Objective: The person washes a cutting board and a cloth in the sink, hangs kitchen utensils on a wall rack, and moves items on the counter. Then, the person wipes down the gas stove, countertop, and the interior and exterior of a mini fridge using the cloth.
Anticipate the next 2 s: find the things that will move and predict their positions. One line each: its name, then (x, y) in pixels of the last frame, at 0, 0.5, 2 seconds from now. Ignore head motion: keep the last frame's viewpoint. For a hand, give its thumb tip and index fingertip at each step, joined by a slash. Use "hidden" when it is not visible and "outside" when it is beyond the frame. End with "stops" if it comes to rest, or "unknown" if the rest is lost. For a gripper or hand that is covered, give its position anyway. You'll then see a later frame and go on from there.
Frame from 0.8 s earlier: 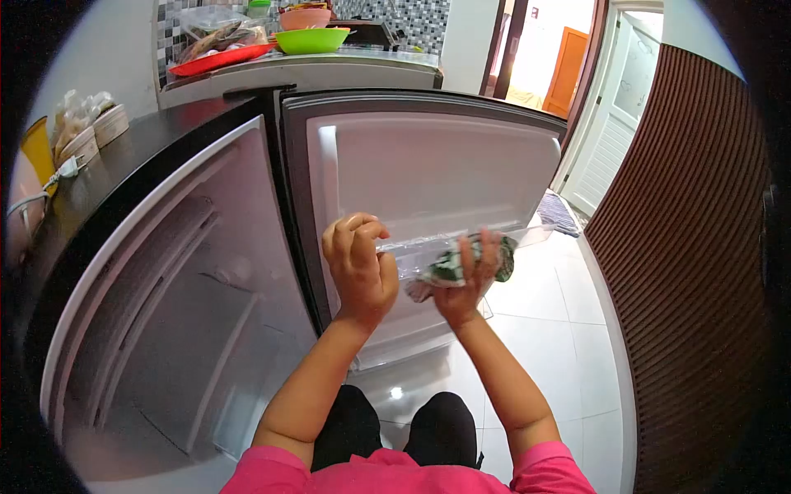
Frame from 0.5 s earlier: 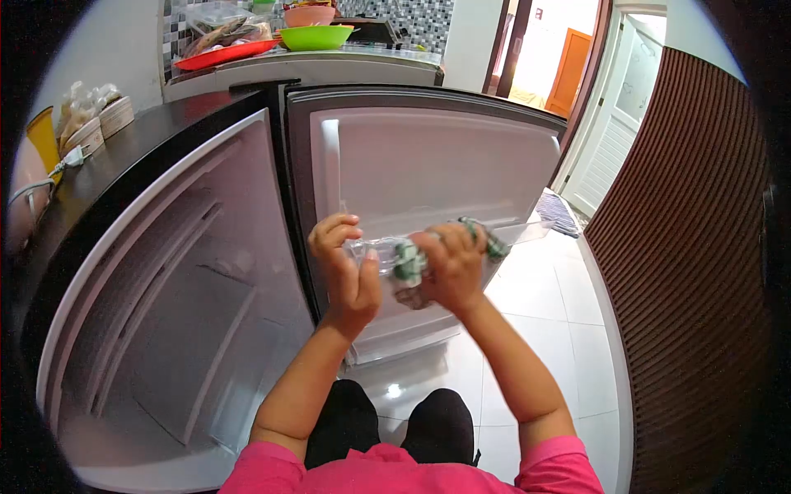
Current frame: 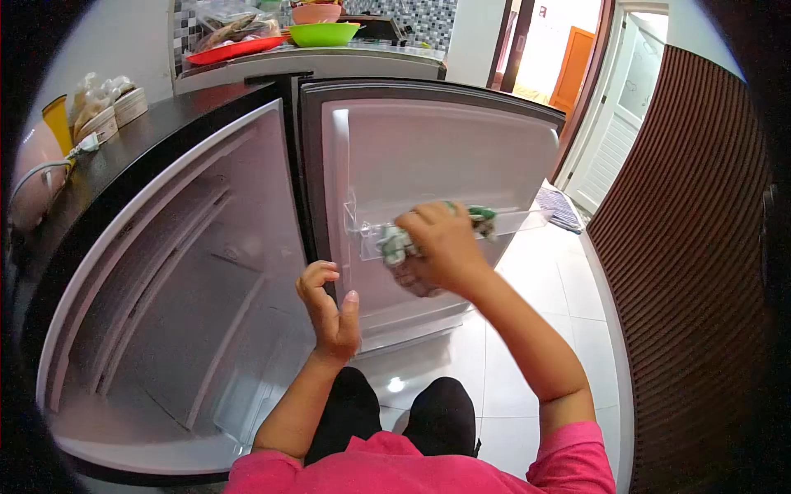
green and white patterned cloth: (420, 247) (394, 243) (530, 250)
left hand: (351, 297)/(335, 277) (328, 308)/(313, 289) (385, 222)/(388, 206)
right hand: (414, 255)/(401, 226) (346, 225)/(335, 203) (556, 233)/(542, 227)

